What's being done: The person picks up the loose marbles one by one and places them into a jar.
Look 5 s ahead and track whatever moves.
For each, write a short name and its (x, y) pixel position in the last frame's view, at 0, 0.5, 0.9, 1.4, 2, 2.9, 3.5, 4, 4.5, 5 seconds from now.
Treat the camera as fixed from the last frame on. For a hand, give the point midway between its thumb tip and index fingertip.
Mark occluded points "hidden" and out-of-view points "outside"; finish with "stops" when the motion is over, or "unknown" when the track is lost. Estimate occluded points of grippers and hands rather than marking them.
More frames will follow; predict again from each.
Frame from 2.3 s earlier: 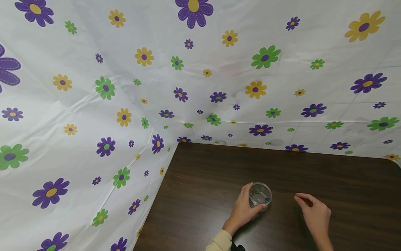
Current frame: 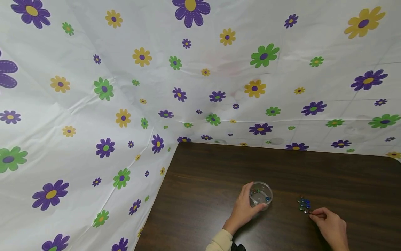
dark glass marble: (310, 213) (311, 213) (312, 212) (313, 206) (303, 198) (279, 189) (266, 190) (263, 191) (263, 190) hidden
right hand: (317, 216) (317, 216) (318, 214) (321, 209) (310, 201) (285, 190) (271, 191) stops

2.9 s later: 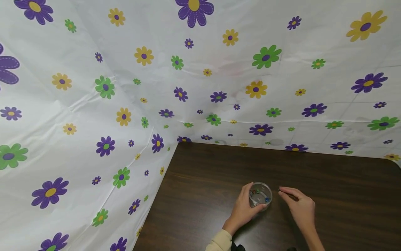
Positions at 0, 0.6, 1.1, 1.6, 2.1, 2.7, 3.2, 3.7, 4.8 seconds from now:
dark glass marble: (279, 190) (265, 190) (263, 191) (263, 191) hidden hidden hidden hidden hidden
right hand: (284, 191) (270, 191) (268, 192) (268, 192) (269, 191) (281, 192) (285, 194) (303, 198) (318, 208)

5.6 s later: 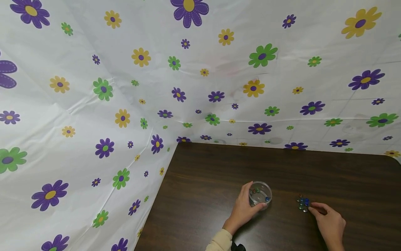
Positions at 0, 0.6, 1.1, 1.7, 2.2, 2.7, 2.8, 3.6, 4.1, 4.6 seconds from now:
dark amber glass marble: (309, 207) (308, 207) (311, 206) (309, 203) (300, 195) (287, 190) (283, 190) (267, 192) stops
right hand: (316, 208) (314, 208) (317, 209) (317, 205) (307, 196) (292, 192) (288, 192) (271, 194) stops

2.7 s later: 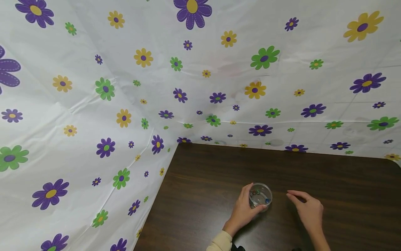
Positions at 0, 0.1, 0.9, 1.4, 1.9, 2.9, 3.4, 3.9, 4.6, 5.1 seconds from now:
dark amber glass marble: (287, 192) (283, 192) (267, 194) (264, 194) (264, 194) (267, 201) stops
right hand: (292, 194) (289, 194) (272, 195) (269, 196) (269, 196) (276, 193) (281, 194) (286, 195) (306, 203) (311, 211)

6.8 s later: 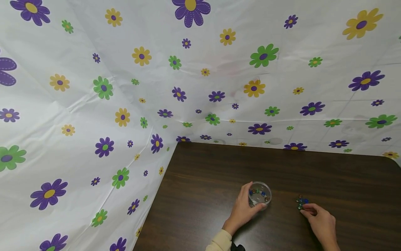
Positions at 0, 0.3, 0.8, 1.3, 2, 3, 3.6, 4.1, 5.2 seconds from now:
shiny clear glass marble: (302, 209) (303, 208) (305, 199) (290, 192) (268, 192) (263, 192) hidden hidden hidden
right hand: (307, 210) (309, 210) (314, 202) (295, 194) (272, 194) (267, 194) (269, 192) (284, 190) (306, 204)

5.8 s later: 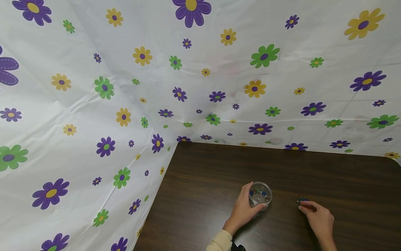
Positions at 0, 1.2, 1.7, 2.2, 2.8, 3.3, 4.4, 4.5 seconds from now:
green glass marble: (299, 206) (295, 205) (275, 192) (265, 192) stops
right hand: (305, 207) (300, 208) (280, 193) (270, 193) stops

